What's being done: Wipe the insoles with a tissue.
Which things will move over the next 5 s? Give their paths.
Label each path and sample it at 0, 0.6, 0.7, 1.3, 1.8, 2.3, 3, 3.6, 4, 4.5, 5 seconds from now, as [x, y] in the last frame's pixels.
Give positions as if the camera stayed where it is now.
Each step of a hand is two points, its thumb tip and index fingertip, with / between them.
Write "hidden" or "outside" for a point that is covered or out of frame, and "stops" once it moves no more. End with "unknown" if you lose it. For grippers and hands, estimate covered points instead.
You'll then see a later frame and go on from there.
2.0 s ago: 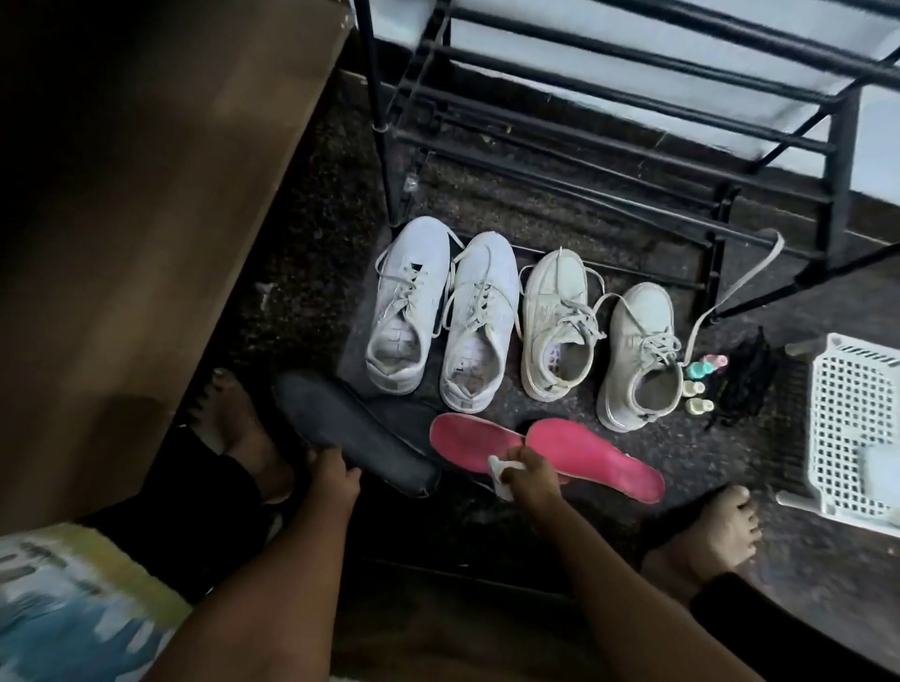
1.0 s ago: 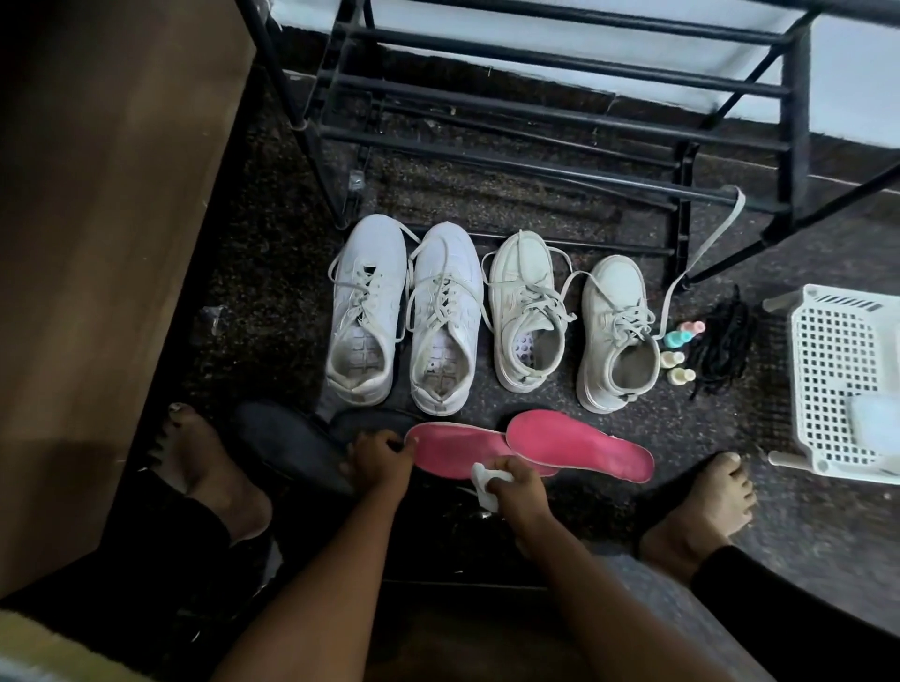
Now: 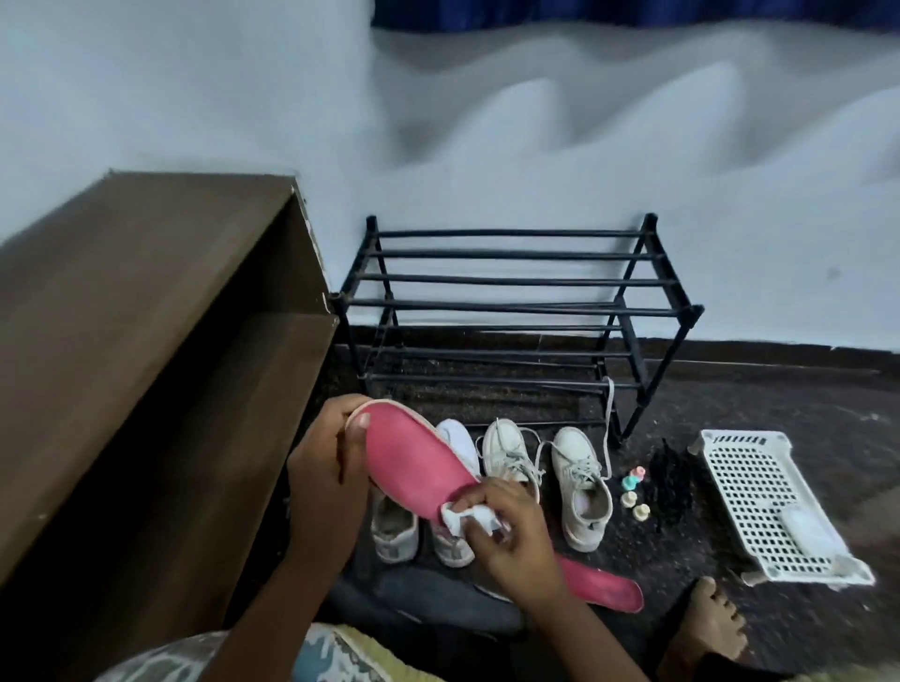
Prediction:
pink insole: [429, 475] [429, 459] [423, 459] [425, 456] [413, 444] [443, 465] [413, 539] [409, 522] [389, 503] [362, 447] [355, 403]
crumpled white tissue: [470, 518] [441, 496] [430, 514] [429, 422] [410, 554] [433, 364] [385, 489] [396, 377] [402, 473] [399, 551] [389, 484]
left hand: [357, 414]/[373, 411] [428, 458]/[491, 459] [412, 432]/[482, 454] [428, 448]/[484, 433] [394, 424]/[470, 419] [430, 444]/[491, 443] [358, 410]/[444, 403] [364, 419]/[429, 395] [319, 395]/[396, 384] [268, 393]/[340, 358] [340, 404]/[420, 415]
right hand: [462, 518]/[452, 508] [433, 497]/[425, 477] [433, 519]/[418, 490] [445, 439]/[425, 422] [427, 554]/[395, 544] [435, 371]/[419, 355] [388, 484]/[372, 473] [400, 378]/[388, 370] [413, 478]/[388, 460] [390, 547]/[376, 534] [388, 489]/[372, 467]

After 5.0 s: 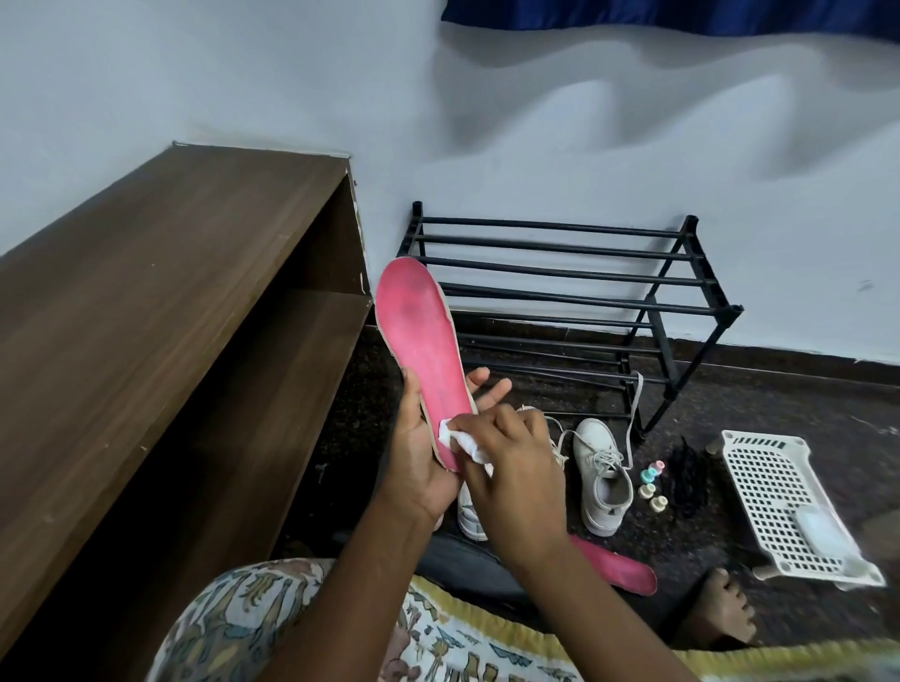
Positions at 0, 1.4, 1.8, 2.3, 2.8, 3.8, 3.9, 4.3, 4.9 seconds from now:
pink insole: [433, 366] [476, 345] [485, 353] [478, 429] [489, 432] [471, 417] [495, 442] [471, 419] [427, 408]
crumpled white tissue: [461, 440] [470, 395] [485, 391] [470, 416] [471, 317] [486, 464] [483, 418] [474, 437] [503, 476]
left hand: [417, 367]/[490, 381] [475, 373]/[528, 376] [485, 378]/[535, 379] [444, 366]/[518, 378] [437, 375]/[517, 369] [420, 374]/[513, 384] [451, 385]/[533, 397] [425, 380]/[508, 392] [368, 384]/[411, 371]
right hand: [460, 445]/[446, 424] [472, 394]/[456, 378] [500, 400]/[477, 374] [479, 414]/[447, 404] [483, 323]/[458, 304] [487, 466]/[473, 444] [488, 424]/[479, 403] [478, 448]/[466, 426] [483, 486]/[482, 476]

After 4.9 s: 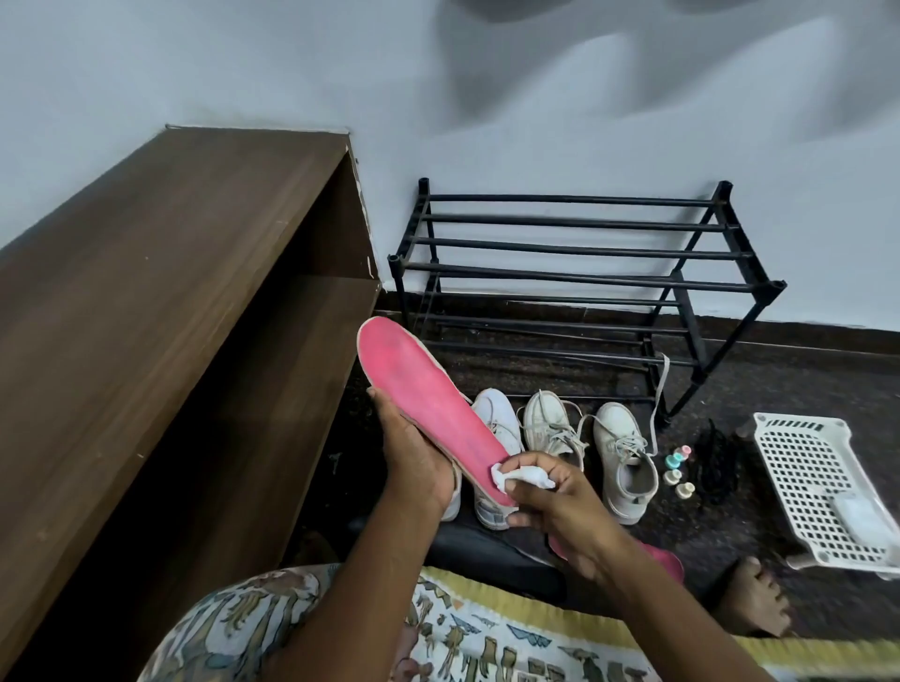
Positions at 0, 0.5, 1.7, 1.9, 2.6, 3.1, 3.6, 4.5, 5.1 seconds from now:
pink insole: [437, 408] [479, 533] [484, 573] [474, 582] [466, 591] stops
dark gray insole: [489, 560] [489, 560] [489, 560] [489, 560] [489, 560] [489, 563] [507, 557] [479, 478] [495, 454]
crumpled white tissue: [522, 477] [537, 555] [543, 599] [533, 604] [533, 599] [558, 582] [593, 567] [631, 629] [503, 663]
left hand: [372, 382]/[420, 365] [322, 414]/[330, 420] [348, 415]/[371, 415] [351, 413]/[375, 414] [359, 414]/[383, 413] [367, 414]/[391, 415] [374, 408]/[400, 408] [463, 462]/[509, 457] [476, 463]/[570, 477]
right hand: [500, 487]/[499, 477] [539, 567]/[528, 565] [539, 609]/[535, 607] [533, 615]/[529, 611] [529, 605]/[525, 610] [542, 588]/[562, 587] [582, 574]/[582, 574] [561, 606]/[594, 611] [517, 653]/[491, 628]

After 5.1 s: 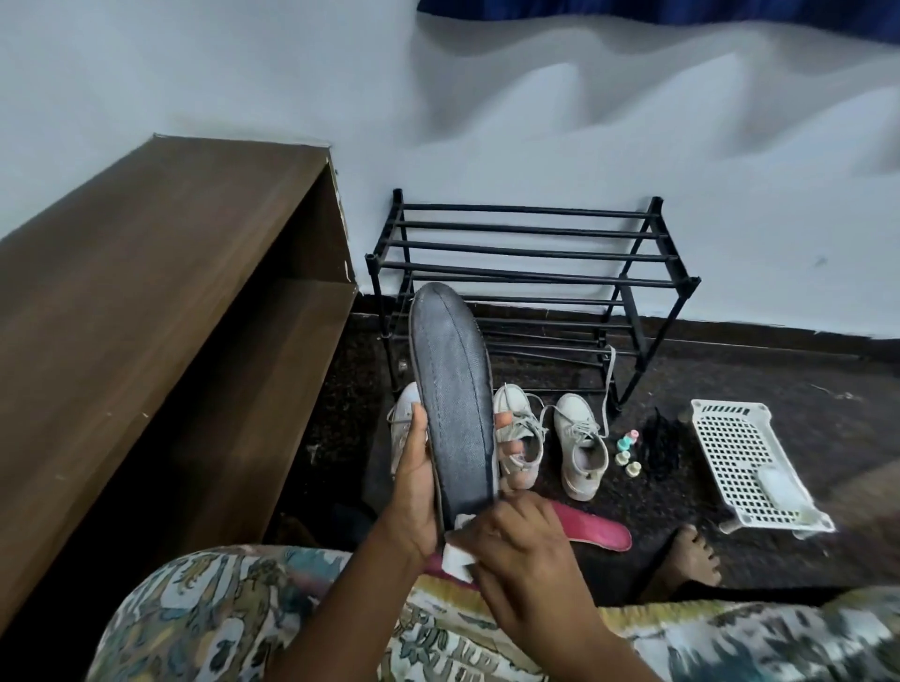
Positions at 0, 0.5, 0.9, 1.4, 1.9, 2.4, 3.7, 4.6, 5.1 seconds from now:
dark gray insole: [457, 412] [470, 428] [466, 415] [470, 426] [464, 419] [422, 397] [449, 401] [440, 389] [398, 388]
crumpled white tissue: [458, 554] [469, 385] [448, 453] [460, 354] [481, 369] [451, 526] [458, 431] [435, 431] [517, 459]
left hand: [438, 402]/[515, 421] [455, 402]/[521, 418] [452, 401]/[520, 422] [448, 397]/[527, 431] [453, 400]/[514, 405] [394, 393]/[485, 393] [428, 388]/[505, 403] [410, 384]/[491, 396] [377, 381]/[422, 376]
right hand: [469, 547]/[449, 529] [484, 382]/[467, 363] [461, 457]/[441, 437] [466, 356]/[456, 341] [487, 374]/[478, 354] [458, 530]/[443, 508] [458, 434]/[448, 414] [444, 429]/[423, 420] [515, 439]/[497, 453]

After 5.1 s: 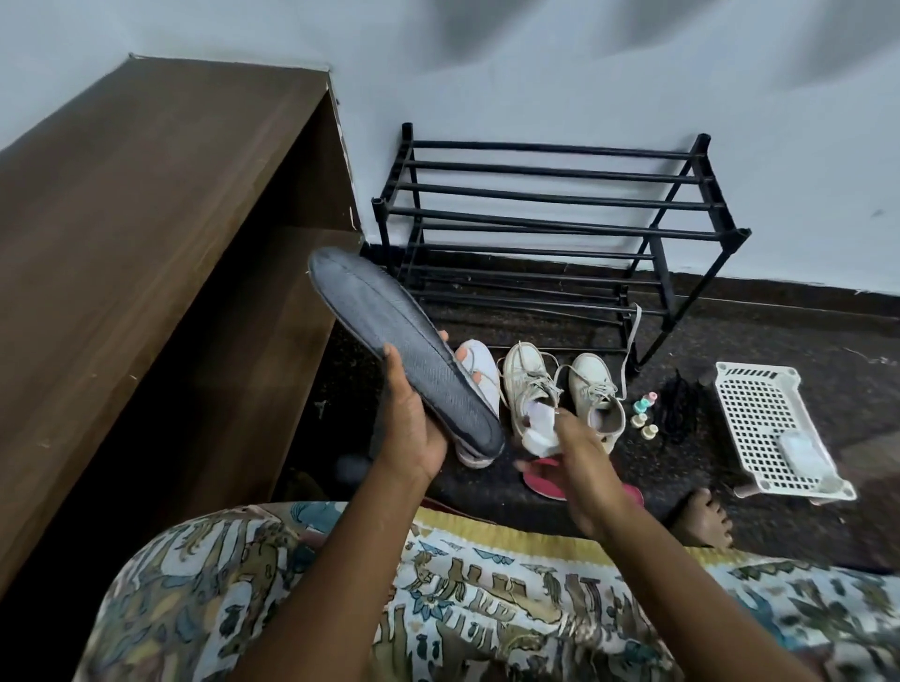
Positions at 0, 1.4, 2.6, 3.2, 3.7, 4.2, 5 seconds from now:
pink insole: [560, 482] [560, 482] [587, 474] [588, 479] [514, 442] [478, 360] [472, 372]
dark gray insole: [411, 352] [467, 467] [475, 470] [475, 470] [475, 470] [475, 470] hidden
crumpled white tissue: [540, 430] [531, 492] hidden hidden hidden hidden [471, 447]
left hand: [386, 342]/[436, 336] [360, 403]/[361, 408] [383, 408]/[397, 410] [379, 413]/[394, 416] [407, 402]/[418, 408] [498, 379]/[456, 353] [430, 345]/[523, 366]
right hand: [539, 409]/[517, 422] [534, 493]/[522, 486] [552, 483]/[547, 474] [558, 480]/[554, 472] [522, 480]/[527, 469] [474, 336]/[485, 364] [475, 476]/[448, 427]

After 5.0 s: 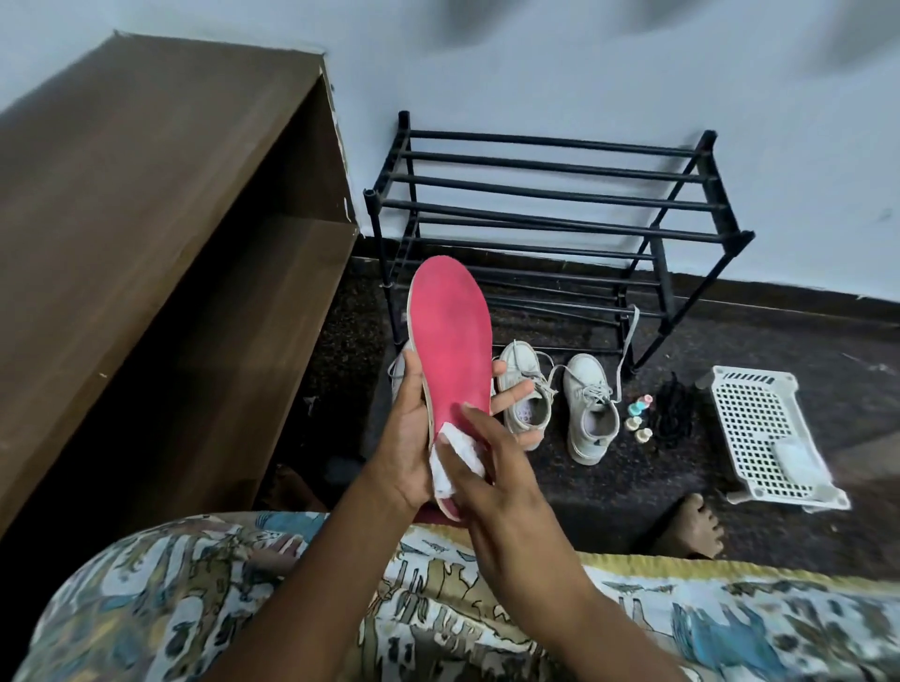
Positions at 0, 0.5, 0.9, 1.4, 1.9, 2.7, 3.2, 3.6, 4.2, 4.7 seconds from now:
pink insole: [457, 380] [491, 375] [506, 405] [448, 367] [496, 392] [490, 406] [495, 406] [494, 413] [441, 379] [441, 375]
crumpled white tissue: [454, 457] [470, 421] [513, 295] [460, 486] [493, 355] [473, 403] [492, 271] [505, 330] [456, 504] [456, 466]
left hand: [416, 349]/[513, 372] [465, 348]/[546, 380] [508, 371]/[558, 376] [404, 339]/[496, 343] [469, 360]/[542, 364] [476, 353]/[543, 366] [474, 355]/[548, 392] [468, 356]/[533, 359] [400, 341]/[497, 363] [398, 330]/[484, 335]
right hand: [458, 488]/[431, 436] [483, 430]/[470, 403] [532, 311]/[518, 293] [481, 497]/[453, 464] [507, 359]/[490, 341] [491, 400]/[465, 387] [513, 274]/[488, 252] [523, 334]/[504, 317] [467, 511]/[449, 475] [468, 470]/[452, 438]

